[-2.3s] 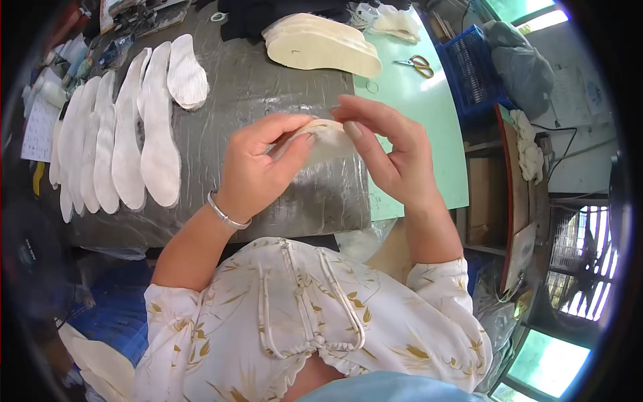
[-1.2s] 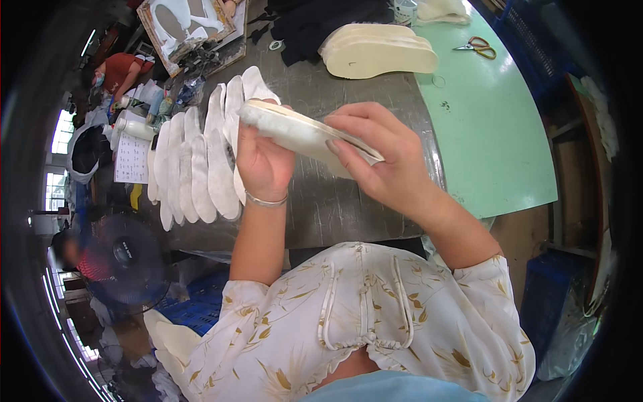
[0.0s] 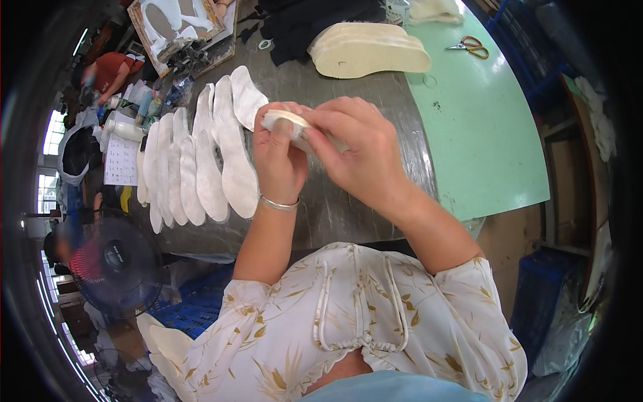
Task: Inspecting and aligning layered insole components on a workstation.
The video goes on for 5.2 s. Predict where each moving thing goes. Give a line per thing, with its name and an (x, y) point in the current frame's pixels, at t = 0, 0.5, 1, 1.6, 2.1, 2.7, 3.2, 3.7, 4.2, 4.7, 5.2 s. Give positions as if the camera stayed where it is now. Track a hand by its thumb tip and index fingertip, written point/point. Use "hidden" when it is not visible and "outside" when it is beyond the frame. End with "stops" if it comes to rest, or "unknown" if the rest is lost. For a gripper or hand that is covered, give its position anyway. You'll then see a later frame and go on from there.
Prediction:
layered fur-lined insole: (304, 133) (318, 137) (317, 138) (323, 147) (323, 149) (346, 164) (352, 153) (351, 159) (352, 162) (348, 157) (353, 154)
left hand: (273, 121)/(287, 110) (225, 122)/(246, 111) (235, 128)/(252, 117) (245, 125)/(262, 114) (238, 136)/(253, 125) (345, 163)/(353, 147) (344, 157)/(350, 138) (342, 161)/(347, 146) (345, 164)/(351, 151) (333, 162)/(339, 151) (346, 155)/(350, 150)
right hand: (311, 132)/(306, 118) (371, 152)/(372, 145) (351, 145)/(353, 141) (349, 143)/(353, 137) (356, 146)/(359, 143) (374, 168)/(365, 156) (381, 153)/(374, 131) (370, 158)/(372, 153) (367, 158)/(369, 155) (373, 160)/(372, 145) (370, 157)/(363, 144)

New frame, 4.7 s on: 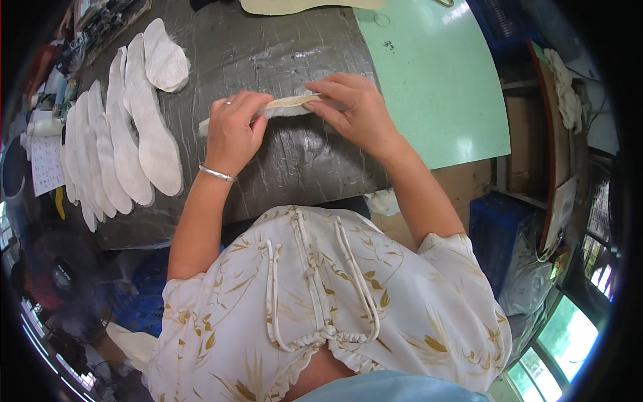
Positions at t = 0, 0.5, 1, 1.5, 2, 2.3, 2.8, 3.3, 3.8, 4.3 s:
layered fur-lined insole: (281, 107) (289, 102) (322, 98) (347, 90) (349, 100) (270, 84) (258, 111) (241, 98) (246, 91) (257, 95)
left hand: (263, 114)/(269, 101) (279, 104)/(283, 98) (302, 105)/(308, 93) (317, 89)/(319, 79) (318, 95)/(320, 78) (187, 48)/(193, 26) (153, 64)/(175, 42) (164, 80)/(178, 57) (153, 85)/(165, 59) (145, 86)/(161, 64)
right hand: (313, 109)/(312, 90) (310, 105)/(300, 90) (349, 106)/(349, 92) (363, 107)/(361, 82) (346, 99)/(342, 82) (324, 49)/(295, 29) (276, 40)/(247, 47) (267, 78)/(257, 65) (285, 92)/(278, 71) (321, 109)/(314, 86)

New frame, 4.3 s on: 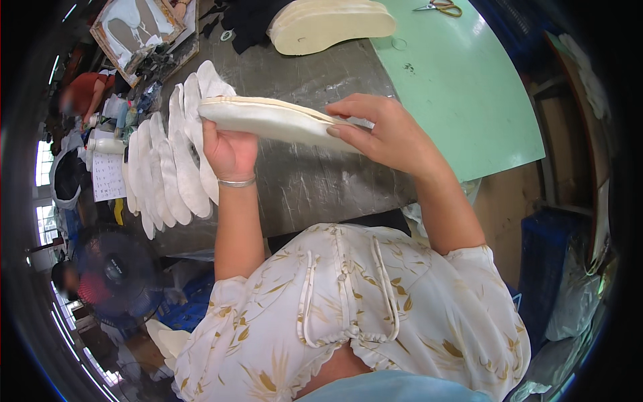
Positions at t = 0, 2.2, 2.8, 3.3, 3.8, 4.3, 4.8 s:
layered fur-lined insole: (286, 122) (292, 123) (317, 113) (320, 46) (304, 50) stops
white fur insole piece: (214, 80) (214, 80) (214, 80) (214, 80) (214, 80) (176, 114) (165, 46)
left hand: (204, 117)/(215, 100) (197, 135)/(206, 118) (253, 114)/(262, 109) (274, 140)/(272, 134) (240, 218)/(228, 212) (249, 205)/(239, 198) (249, 201)/(240, 195)
right hand: (340, 129)/(335, 112) (371, 123)/(363, 114) (344, 142)/(337, 107) (343, 42)/(335, 27) (276, 105)/(272, 100) (223, 81)/(226, 80) (167, 2)/outside

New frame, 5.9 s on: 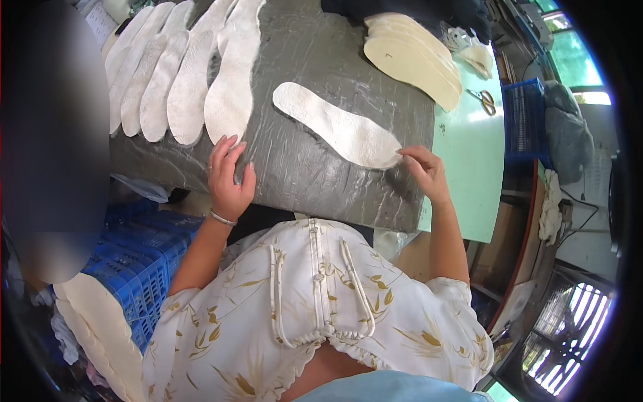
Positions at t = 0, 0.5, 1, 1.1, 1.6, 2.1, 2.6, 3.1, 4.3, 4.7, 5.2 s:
white fur insole piece: (340, 127) (345, 138) stops
fanned batch of cream insoles: hidden hidden (96, 365) (96, 365) (96, 365) (99, 356) (98, 352) (88, 343) (53, 353) (67, 369) (115, 342)
cream insole marked 7: hidden hidden hidden hidden (72, 314) (72, 314) (72, 314) (73, 313) (42, 310) (39, 249) (100, 238)
left hand: (248, 164)/(244, 145) (227, 202)/(218, 187) (91, 315)/(84, 317) (85, 323)/(77, 324) (91, 340)/(87, 348) outside/(138, 401) (117, 394)/(115, 393) (86, 389)/(90, 388) unknown
right hand: (405, 159)/(402, 152) (438, 136)/(432, 131) (395, 83)/(387, 76) (384, 81)/(376, 76) (343, 73)/(338, 67) (271, 78)/(267, 72) (172, 155)/(165, 145) (100, 228)/(94, 222) (37, 316)/(36, 307) (43, 316)/(38, 319) (120, 299)/(105, 302)

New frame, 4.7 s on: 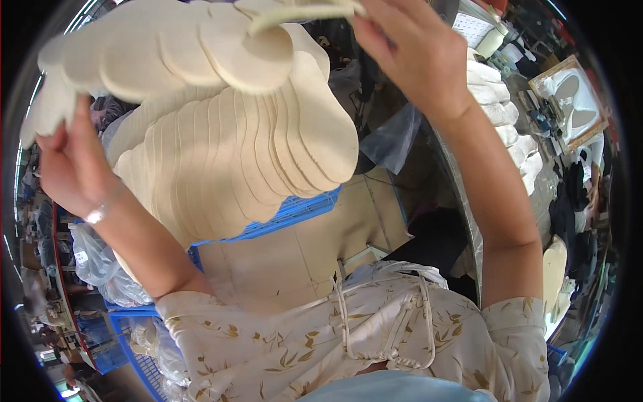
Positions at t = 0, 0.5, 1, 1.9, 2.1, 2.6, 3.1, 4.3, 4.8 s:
fanned batch of cream insoles: (166, 50) (241, 162) (258, 132) stops
cream insole marked 7: (299, 14) (330, 106) (326, 99) outside (412, 47) (526, 198) (489, 282) (478, 314) (478, 314)
left hand: (65, 127)/(54, 103) (176, 233)/(153, 213) (304, 212)/(294, 192) (358, 185)/(356, 158) (354, 176)/(351, 132) (491, 196)/(498, 186) (511, 238)/(513, 225) (504, 248)/(508, 231) (502, 248)/(507, 231)
right hand: (360, 21)/(364, 5) (374, 175)/(373, 155) (379, 173)/(379, 156) outside unknown

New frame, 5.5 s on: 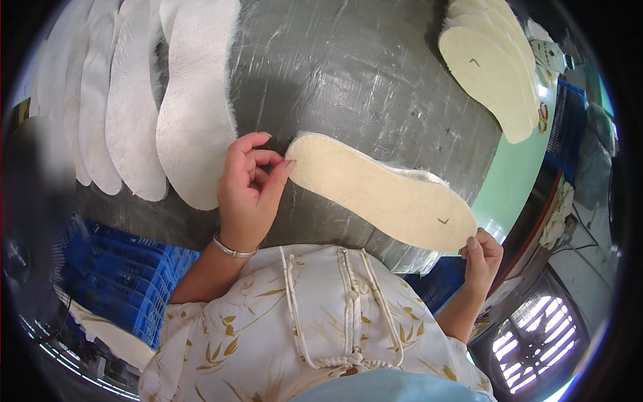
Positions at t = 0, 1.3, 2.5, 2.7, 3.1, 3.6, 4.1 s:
cream insole marked 7: (382, 196) (353, 195) (346, 187) (346, 183) (354, 182) (358, 174) (366, 170)
left hand: (286, 166)/(266, 138) (248, 160)/(232, 136) (242, 158)/(229, 138) (250, 157)/(239, 135) (272, 164)/(258, 136) (282, 171)/(277, 121) (164, 192)/(201, 194)
right hand: (470, 238)/(465, 242) (443, 222)/(438, 220) (442, 213)/(436, 216) (436, 213)/(433, 207) (437, 210)/(443, 196) (437, 207)/(447, 190) (453, 205)/(463, 194)

